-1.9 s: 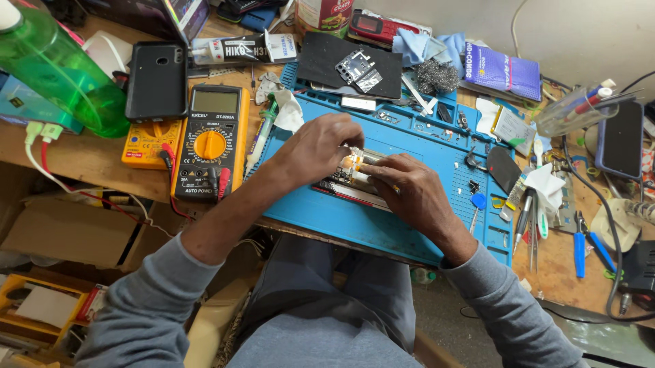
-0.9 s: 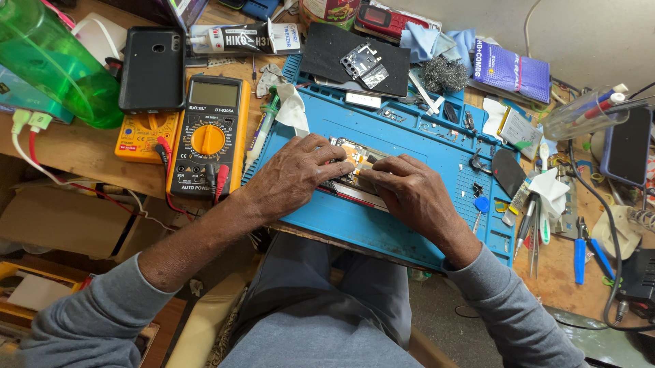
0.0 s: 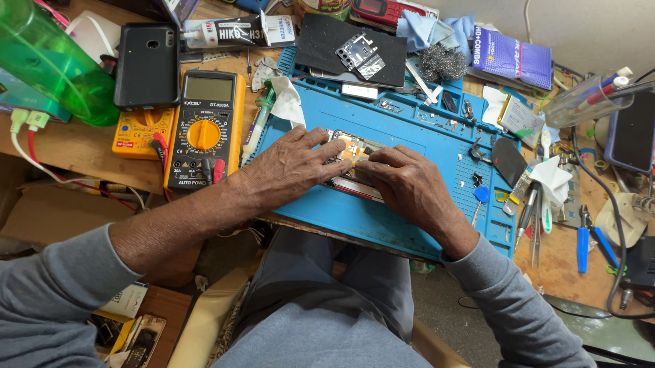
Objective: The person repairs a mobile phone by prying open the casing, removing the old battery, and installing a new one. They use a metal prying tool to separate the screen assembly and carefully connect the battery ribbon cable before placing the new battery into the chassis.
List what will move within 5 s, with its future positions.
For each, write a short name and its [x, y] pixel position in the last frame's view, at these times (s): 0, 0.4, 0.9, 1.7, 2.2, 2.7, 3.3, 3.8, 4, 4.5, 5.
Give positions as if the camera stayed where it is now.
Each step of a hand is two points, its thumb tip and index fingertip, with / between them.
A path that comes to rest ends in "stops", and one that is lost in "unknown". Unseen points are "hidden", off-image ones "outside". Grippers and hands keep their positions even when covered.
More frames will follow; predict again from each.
opened smartphone chassis with screen: [363, 164] [367, 167] [375, 175] [362, 182] [367, 182] [369, 185] [366, 180] stops
left hand: [324, 175]/[347, 158] [325, 172]/[350, 148] [324, 162]/[348, 150] [314, 183]/[332, 159] [311, 187]/[335, 164] [330, 206]/[349, 181] [354, 217]/[369, 185] [355, 217]/[364, 175] [354, 216]/[360, 172] [354, 215]/[354, 168] [354, 212]/[347, 168]
right hand: [371, 179]/[361, 166] [367, 178]/[363, 164] [401, 170]/[398, 153] [362, 165]/[349, 156] [361, 165]/[347, 159] [362, 173]/[349, 163] [358, 168]/[344, 157] [358, 166]/[345, 156] stops

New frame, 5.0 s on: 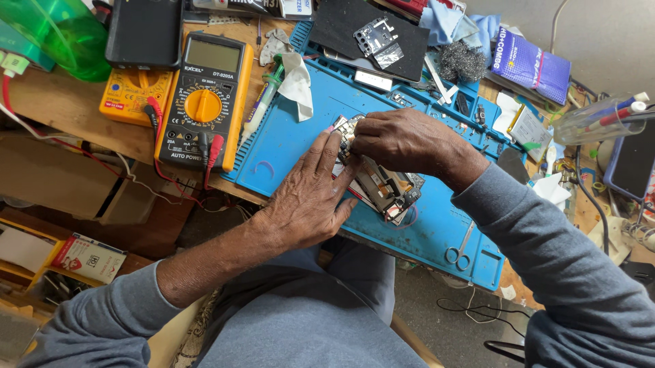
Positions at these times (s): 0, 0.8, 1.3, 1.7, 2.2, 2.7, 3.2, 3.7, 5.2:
left hand: [356, 202]/[355, 156] [351, 202]/[353, 159] [349, 202]/[352, 162] [337, 182]/[349, 146] [329, 175]/[350, 143] [328, 172]/[351, 143] [328, 171]/[348, 145] [330, 160]/[353, 146] [327, 158]/[355, 142]
right hand: [366, 153]/[358, 147] [376, 184]/[363, 154] [376, 183]/[360, 154] [378, 186]/[360, 151] [377, 184]/[361, 153] [375, 182]/[361, 151] [377, 183]/[360, 151] [372, 177]/[360, 156] [404, 214]/[402, 179]

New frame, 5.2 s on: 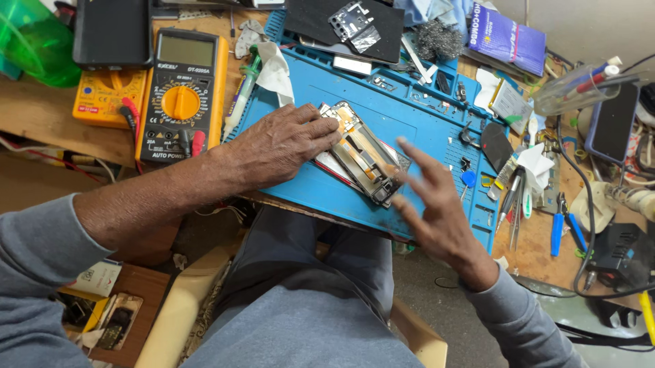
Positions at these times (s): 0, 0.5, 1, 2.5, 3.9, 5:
opened smartphone chassis with screen: [361, 154] [368, 150] [368, 148] [357, 158] [362, 154] [373, 136]
left hand: [312, 148]/[338, 130] [344, 171]/[360, 148] [351, 166]/[346, 164] [348, 183]/[373, 167] [316, 165]/[333, 119] [336, 116]/[341, 105]
right hand: [391, 196]/[387, 161] [364, 196]/[369, 160] [377, 192]/[378, 166] [523, 149]/[525, 135] [394, 199]/[412, 153] [419, 152]/[427, 130]

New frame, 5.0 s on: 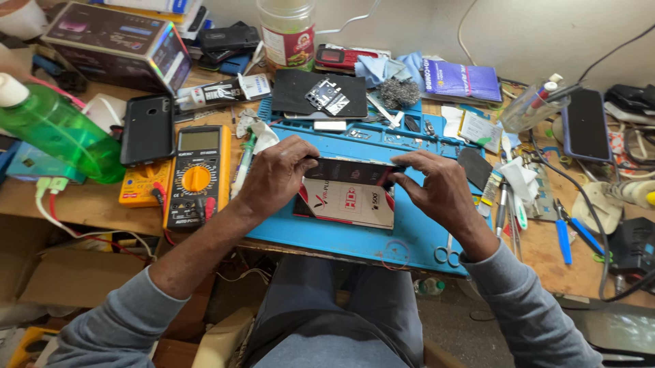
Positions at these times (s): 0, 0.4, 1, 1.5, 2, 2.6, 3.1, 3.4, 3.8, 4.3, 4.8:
opened smartphone chassis with screen: [348, 172] [336, 178] [371, 171] [375, 168] [349, 164] [335, 159] [343, 171] [373, 159] [339, 173] [328, 175] [331, 168]
left hand: [315, 162]/[316, 153] [318, 163]/[317, 151] [318, 158]/[321, 152] [319, 170]/[323, 150] [316, 167]/[316, 141] [349, 180]/[350, 167] [342, 168]/[350, 177] [334, 154]/[345, 156] [308, 148]/[313, 126] [321, 209]/[332, 183] [327, 213]/[334, 205]
right hand: [390, 178]/[392, 159] [374, 170]/[373, 160] [400, 178]/[397, 165] [405, 172]/[399, 166] [399, 180]/[398, 160] [381, 195]/[391, 176] [379, 204]/[381, 183] [377, 202]/[379, 180] [394, 207]/[378, 189] [376, 217]/[368, 200] [380, 189]/[375, 175]

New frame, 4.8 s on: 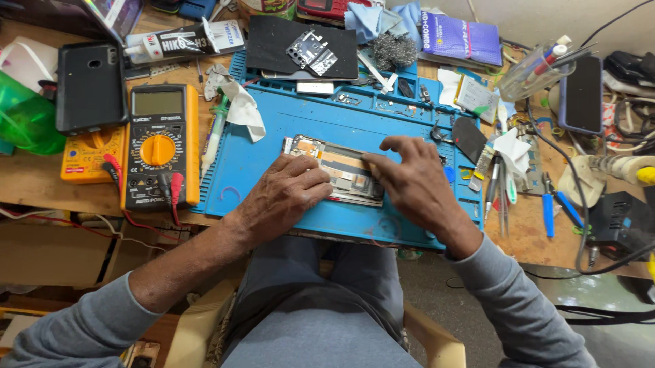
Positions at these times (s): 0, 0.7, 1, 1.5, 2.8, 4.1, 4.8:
opened smartphone chassis with screen: [338, 170] [357, 181] [357, 181] [357, 181] [322, 175] [318, 173] [338, 183]
silver phone battery with green tab: [477, 98] [499, 107] [450, 125] [427, 121] [350, 169] [334, 173] [344, 182]
left hand: [317, 199]/[325, 190] [310, 158]/[318, 144] [356, 153]/[364, 129] [365, 139]/[365, 128] [334, 148]/[339, 141] [331, 150]/[337, 144] [330, 172]/[336, 166]
right hand: [375, 172]/[370, 157] [499, 106]/[511, 88] [471, 113]/[465, 108] [431, 126]/[433, 96] [358, 162]/[347, 147] [349, 187]/[341, 171] [366, 183]/[363, 168]

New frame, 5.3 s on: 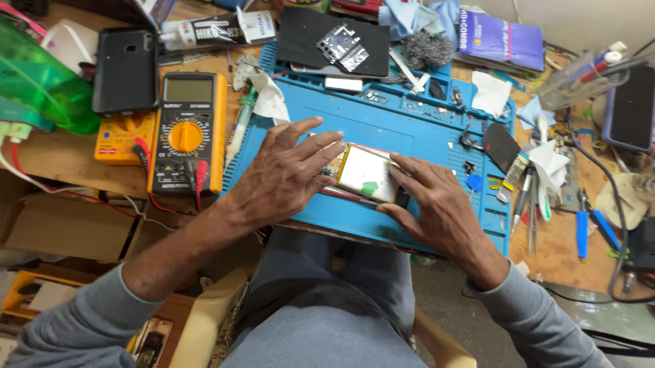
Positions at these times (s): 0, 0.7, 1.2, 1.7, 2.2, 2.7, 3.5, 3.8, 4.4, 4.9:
opened smartphone chassis with screen: [360, 171] [354, 162] [354, 163] [350, 164] [351, 165] [347, 161] [348, 164] [350, 165] stops
silver phone battery with green tab: [368, 174] [359, 167] [357, 168] [359, 169] [359, 170] [355, 167] [351, 168] [351, 170] [366, 171] [364, 170]
left hand: [330, 185]/[344, 147] [323, 191]/[330, 153] [320, 194]/[328, 152] [320, 194]/[325, 155] [318, 190]/[326, 153] [319, 189]/[330, 164] [319, 193]/[330, 163] [316, 193]/[330, 164] [318, 200]/[329, 167] [316, 202]/[329, 176]
right hand: [379, 208]/[389, 165] [364, 164]/[347, 141] [369, 166]/[348, 147] [370, 152]/[352, 129] [370, 165]/[345, 132] [372, 169]/[351, 141] [363, 161]/[337, 140] [363, 168]/[341, 147] [391, 165]/[378, 141] [393, 169]/[380, 144]

